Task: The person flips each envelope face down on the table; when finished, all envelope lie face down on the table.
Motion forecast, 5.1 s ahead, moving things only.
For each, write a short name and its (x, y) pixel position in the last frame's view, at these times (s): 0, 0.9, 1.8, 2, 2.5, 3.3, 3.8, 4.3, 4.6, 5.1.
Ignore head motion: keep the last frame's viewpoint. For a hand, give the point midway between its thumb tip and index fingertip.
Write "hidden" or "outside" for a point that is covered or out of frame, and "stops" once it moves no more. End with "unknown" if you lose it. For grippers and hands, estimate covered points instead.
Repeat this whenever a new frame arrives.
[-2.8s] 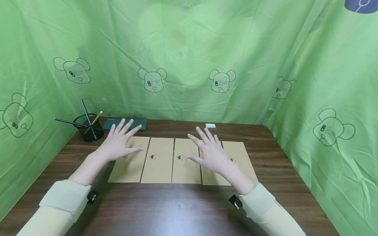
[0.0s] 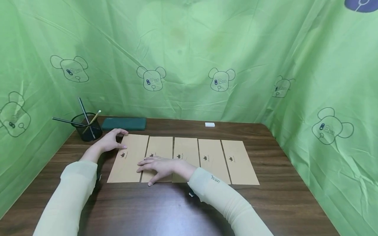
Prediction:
brown paper envelope: (129, 158) (131, 155) (136, 154) (135, 153) (134, 149) (131, 154) (128, 156) (126, 159) stops
left hand: (124, 141) (125, 139) (130, 132) (132, 132) (127, 129) (123, 138) (126, 143) (126, 145) (126, 145) (134, 141)
right hand: (140, 180) (136, 167) (132, 151) (137, 154) (141, 156) (137, 164) (135, 169) (135, 174) (137, 174) (146, 170)

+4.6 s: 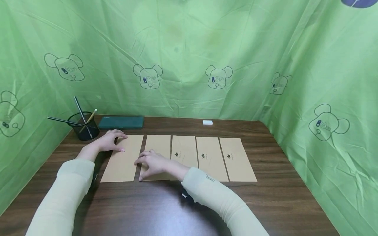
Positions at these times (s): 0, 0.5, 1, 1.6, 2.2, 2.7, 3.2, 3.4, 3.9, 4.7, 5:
brown paper envelope: (155, 157) (155, 157) (155, 157) (155, 157) (155, 157) (155, 156) (156, 154) (157, 153) (162, 150) stops
left hand: (124, 144) (132, 140) (144, 140) (147, 144) (149, 145) (147, 140) (147, 137) (149, 137) (151, 134) (159, 130) (161, 130)
right hand: (134, 173) (144, 169) (158, 167) (163, 168) unknown

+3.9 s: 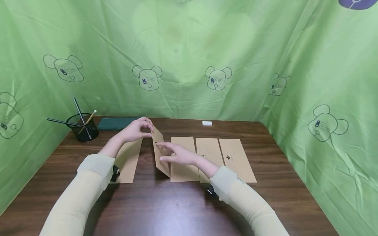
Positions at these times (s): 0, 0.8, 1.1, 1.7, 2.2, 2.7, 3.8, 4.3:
brown paper envelope: (161, 151) (162, 152) (160, 151) (161, 149) (158, 149) (155, 153) (153, 158) (154, 158)
left hand: (151, 135) (159, 131) (160, 131) (148, 130) (147, 131) (147, 140) (146, 148) (156, 143)
right hand: (156, 152) (159, 146) (164, 147) (167, 148) (164, 150) (161, 158) (161, 163) (171, 161)

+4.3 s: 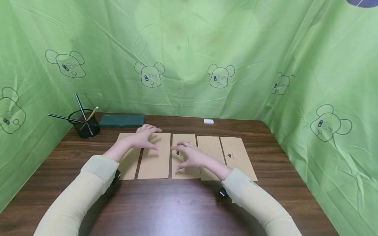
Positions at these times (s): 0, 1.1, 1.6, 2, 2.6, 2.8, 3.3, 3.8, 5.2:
brown paper envelope: (185, 156) (185, 156) (186, 156) (186, 156) (186, 155) (186, 155) (187, 155) (190, 155) (194, 150)
left hand: (158, 140) (174, 143) (175, 144) (175, 142) (175, 140) (174, 140) (175, 137) (179, 133) (189, 126)
right hand: (172, 159) (192, 168) (192, 168) (192, 169) (192, 169) (192, 169) (191, 165) (188, 152) (197, 145)

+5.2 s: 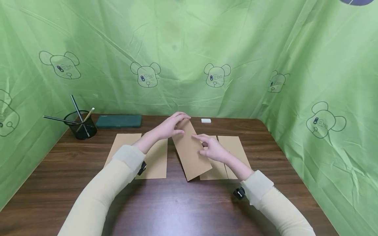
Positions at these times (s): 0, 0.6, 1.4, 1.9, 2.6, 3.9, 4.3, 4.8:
brown paper envelope: (191, 149) (191, 146) (186, 151) (184, 154) stops
left hand: (186, 125) (178, 132) (175, 140) (173, 145) (172, 148) (198, 159) (199, 164) (199, 164)
right hand: (194, 144) (196, 143) (192, 151) (189, 155) (189, 157) (212, 142) stops

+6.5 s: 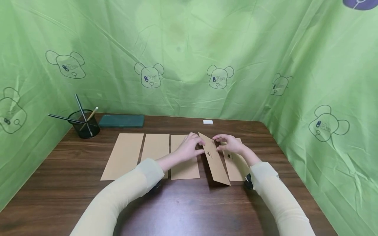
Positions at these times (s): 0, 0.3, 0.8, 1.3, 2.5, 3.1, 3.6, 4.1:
brown paper envelope: (214, 159) (215, 157) (214, 152) (215, 150) (218, 149) (213, 153) (212, 156) (211, 157)
left hand: (204, 149) (205, 148) (205, 144) (206, 137) (204, 147) (201, 151) (202, 154) (201, 156)
right hand: (215, 144) (214, 142) (211, 148) (211, 147) (223, 143) (219, 155) (219, 158) (220, 159)

